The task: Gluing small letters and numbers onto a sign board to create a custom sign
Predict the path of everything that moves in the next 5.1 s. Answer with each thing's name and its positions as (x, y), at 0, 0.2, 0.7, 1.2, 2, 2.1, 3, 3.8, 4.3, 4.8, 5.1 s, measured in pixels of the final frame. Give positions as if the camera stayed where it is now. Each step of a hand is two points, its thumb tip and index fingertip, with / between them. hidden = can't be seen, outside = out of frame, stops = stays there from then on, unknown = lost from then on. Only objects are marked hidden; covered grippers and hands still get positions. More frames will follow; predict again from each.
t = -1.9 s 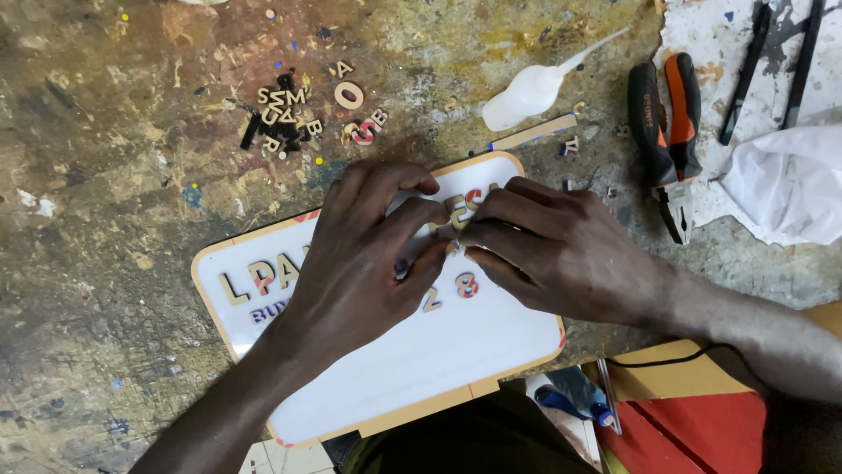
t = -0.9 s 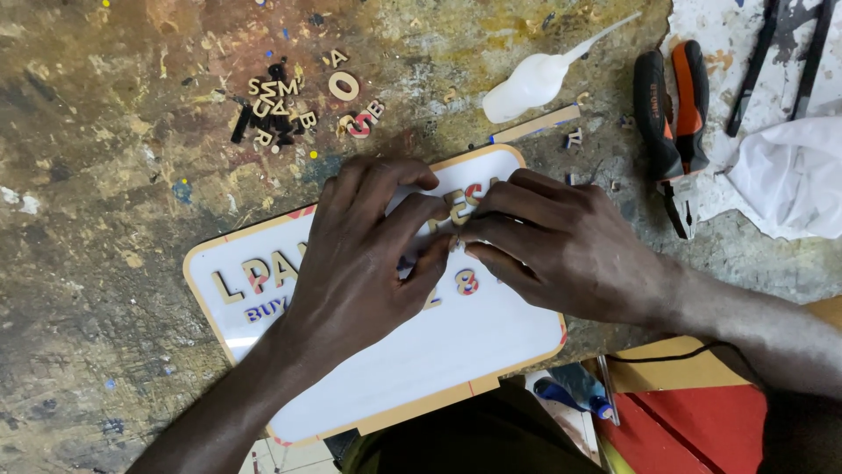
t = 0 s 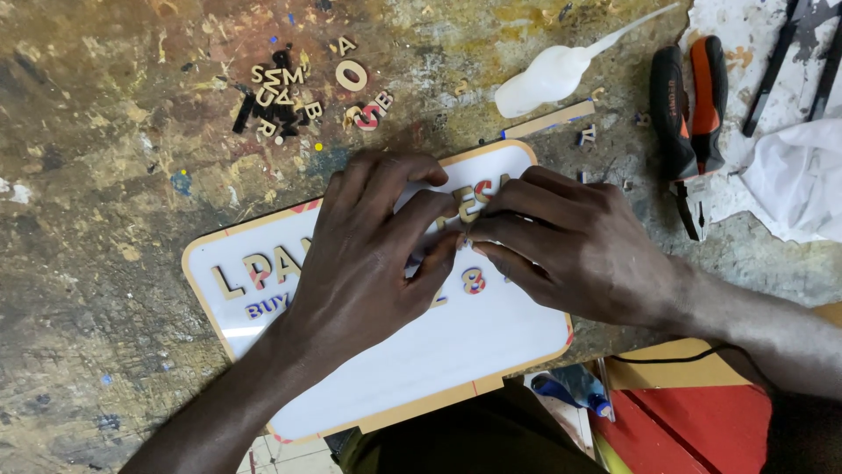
left hand: (452, 231)/(453, 204) (452, 232)/(452, 203) (453, 231)/(458, 198) (451, 235)/(450, 210) (446, 241)/(456, 207) (444, 237)/(454, 218) (455, 240)/(461, 202) (430, 222)/(450, 195) (440, 239)/(447, 236) (454, 244)/(450, 229) (453, 240)/(448, 226)
right hand: (475, 244)/(469, 229) (477, 245)/(468, 229) (482, 246)/(474, 235) (502, 251)/(482, 243) (498, 260)/(479, 250) (507, 250)/(478, 241) (545, 208)/(526, 198) (487, 245)/(494, 231) (474, 243)/(473, 236) (479, 247)/(479, 234) (479, 249)/(479, 239)

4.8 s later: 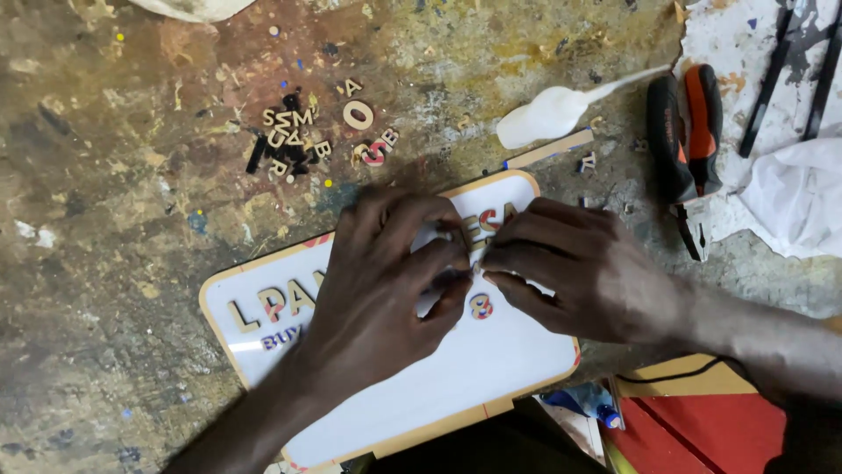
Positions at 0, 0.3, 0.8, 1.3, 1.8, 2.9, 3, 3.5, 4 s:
right hand: (487, 276)/(486, 263) (487, 277)/(487, 267) (481, 272)/(490, 267) (484, 273)/(491, 267) (482, 270)/(491, 265) (481, 272)/(491, 264) (483, 272)/(489, 264) (503, 285)/(491, 271) (488, 270)/(498, 267)

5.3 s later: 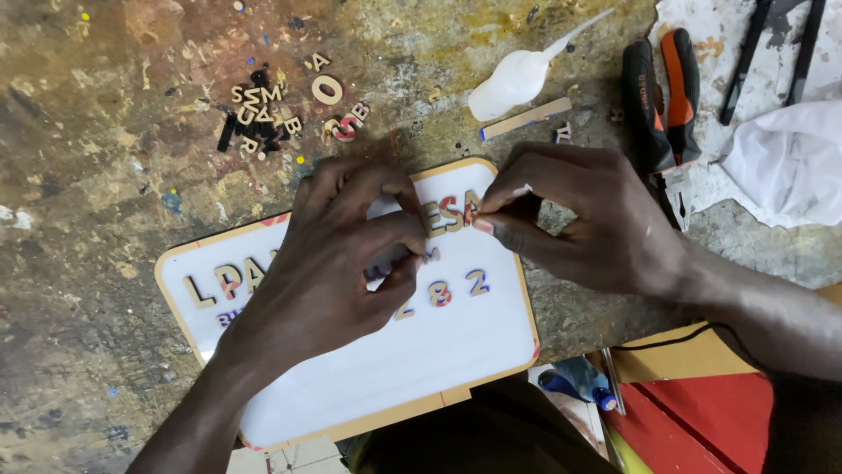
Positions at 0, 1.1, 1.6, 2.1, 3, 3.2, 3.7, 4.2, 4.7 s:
white glue bottle with long nozzle: (512, 83) (512, 83) (512, 83) (507, 89) (515, 90) (555, 57) (650, 20) (637, 30) (504, 72)
left hand: (412, 261)/(422, 260) (401, 222)/(398, 205) (264, 130)/(245, 138) (346, 167)/(347, 134) (358, 183)/(350, 183) (373, 195)/(370, 187) (519, 221)/(544, 223) (548, 193)/(562, 194) (377, 171)/(387, 157)
right hand: (479, 226)/(482, 213) (514, 164)/(521, 158) (559, 90)/(622, 141) (511, 123)/(523, 59) (517, 119)/(519, 67) (552, 94)/(574, 32) (637, 56)/outside (624, 67)/(678, 0) (519, 100)/(523, 36)

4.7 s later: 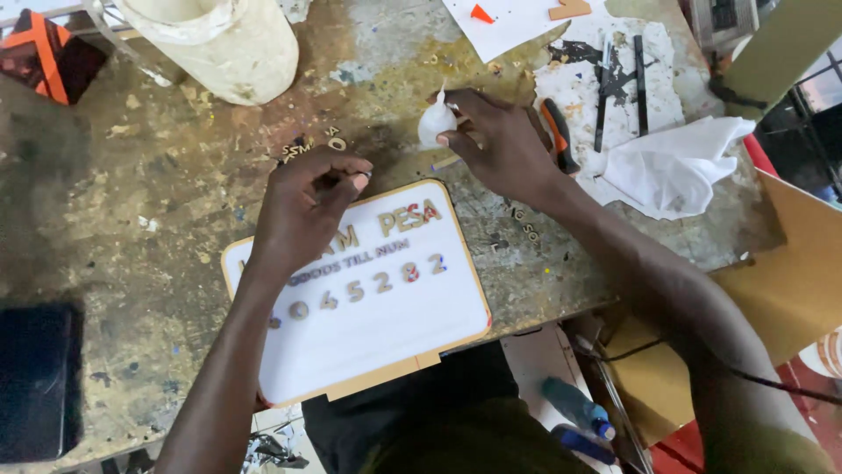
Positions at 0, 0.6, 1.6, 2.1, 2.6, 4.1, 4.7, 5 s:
small blue letter B: (367, 174) (377, 191) (391, 203) (389, 207) (392, 219) (392, 207) (397, 208) (381, 201)
left hand: (361, 178)/(367, 169) (377, 195)/(377, 178) (390, 214)/(383, 203) (377, 212)/(383, 216) (363, 223)/(384, 219) (371, 226)/(375, 235) (387, 215)/(376, 240) (374, 215)/(360, 207)
right hand: (444, 135)/(440, 102) (375, 187)/(367, 183) (394, 198)/(391, 188) (391, 206)/(394, 202) (398, 220)/(398, 215) (406, 205)/(402, 209) (422, 223)/(413, 215) (431, 204)/(424, 198)

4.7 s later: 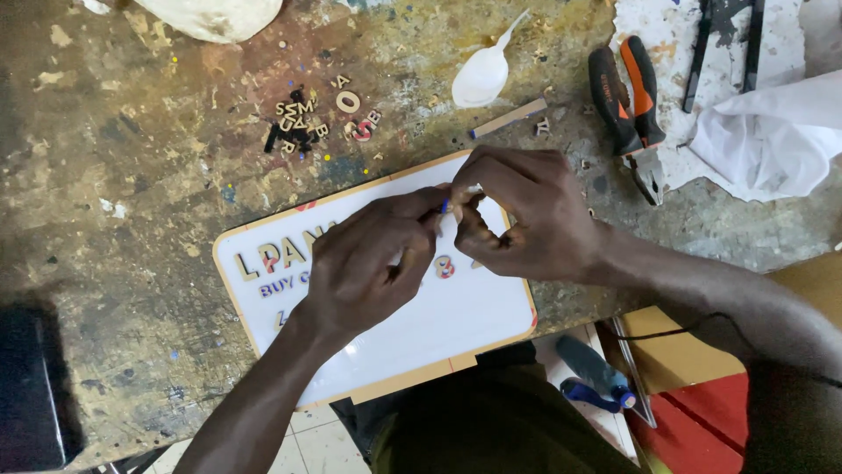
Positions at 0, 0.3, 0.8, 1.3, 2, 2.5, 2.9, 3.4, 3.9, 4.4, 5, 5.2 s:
white glue bottle with long nozzle: (480, 76) (480, 76) (480, 76) (480, 76) (480, 76) (480, 76) (485, 65) (529, 119) (519, 134) stops
small blue letter B: (443, 207) (421, 195) (423, 188) (427, 185) (437, 192) (431, 200) (438, 213) (415, 215) stops
left hand: (430, 218)/(415, 250) (411, 213)/(393, 206) (418, 195)/(420, 185) (421, 198)/(421, 180) (424, 200)/(429, 192) (419, 203)/(415, 207) (432, 213)/(428, 214) (404, 221)/(404, 216) (402, 222)/(401, 215) (399, 221)/(401, 215) stops
right hand: (470, 218)/(461, 212) (482, 194)/(475, 189) (596, 55)/(582, 35) (532, 77)/(533, 72) (439, 190)/(443, 194) (539, 41)/(608, 27) (485, 90)/(472, 36) (514, 123)/(519, 135) (496, 139)/(521, 141) (495, 148)/(513, 138) (494, 150)/(510, 141) (494, 152)/(516, 145)

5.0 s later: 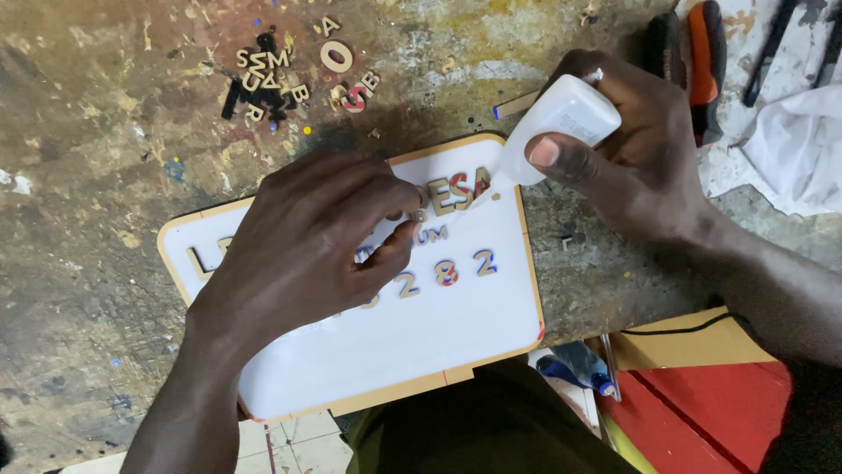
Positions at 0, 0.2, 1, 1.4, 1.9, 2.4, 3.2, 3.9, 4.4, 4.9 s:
white glue bottle with long nozzle: (562, 128) (562, 128) (563, 134) (566, 132) (569, 129) (568, 128) (568, 125) (536, 46) (526, 51) (526, 51)
small blue letter B: (420, 216) (419, 217) (421, 217) (420, 216) (421, 215) (420, 214) (422, 216) (438, 227) (444, 223) (458, 224)
left hand: (405, 214)/(407, 212) (401, 215)/(404, 216) (403, 212)/(409, 212) (405, 212)/(410, 212) (408, 210)/(412, 204) (410, 207)/(415, 204) (412, 209)/(419, 202) (427, 222)/(425, 217) (440, 224)/(422, 224) (450, 232)/(452, 217)
right hand: (531, 145)/(546, 131) (529, 147)/(553, 136) (530, 151)/(543, 141) (533, 149)/(552, 136) (535, 145)/(554, 130) (535, 142)/(549, 134) (538, 145)/(546, 127) (535, 73)/(568, 16) (480, 210)/(489, 191) (469, 235)/(467, 209)

